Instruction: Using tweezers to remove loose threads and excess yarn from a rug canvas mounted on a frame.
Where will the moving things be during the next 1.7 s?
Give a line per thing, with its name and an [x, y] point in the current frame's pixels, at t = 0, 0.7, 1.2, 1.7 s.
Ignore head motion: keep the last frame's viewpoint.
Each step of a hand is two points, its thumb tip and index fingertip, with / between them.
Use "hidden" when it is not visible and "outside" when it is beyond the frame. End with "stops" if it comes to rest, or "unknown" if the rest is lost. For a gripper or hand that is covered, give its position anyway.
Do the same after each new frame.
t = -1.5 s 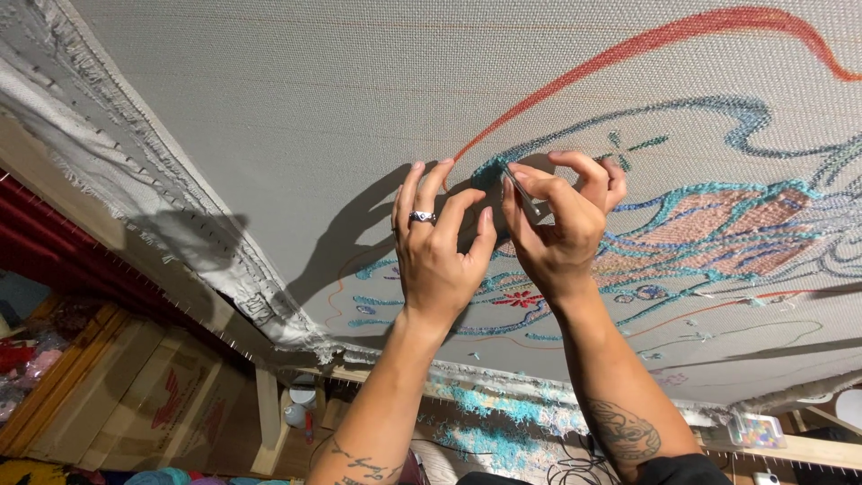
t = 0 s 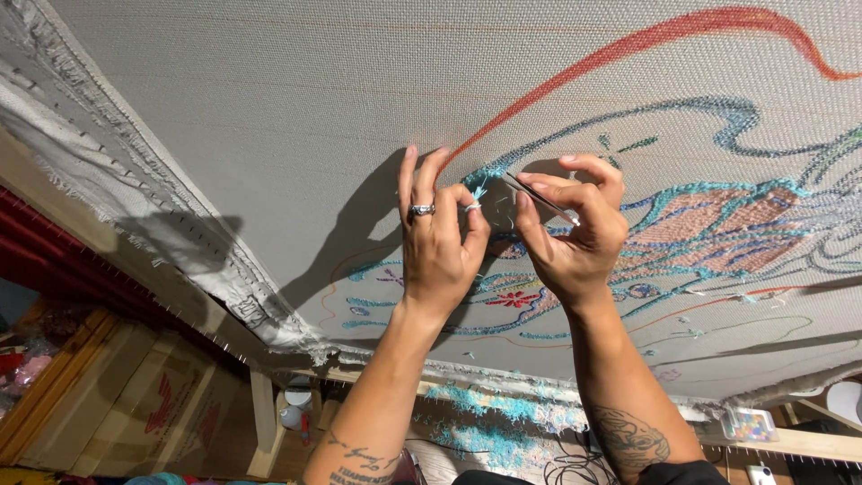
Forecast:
metal tweezers: [541, 198] [530, 191] [563, 202] [536, 203]
left hand: [474, 206]/[470, 206] [491, 203]/[470, 179] [503, 169]/[486, 169] [491, 169]/[486, 171]
right hand: [516, 190]/[531, 195] [503, 175]/[512, 189] [536, 191]/[549, 190] [514, 190]/[526, 191]

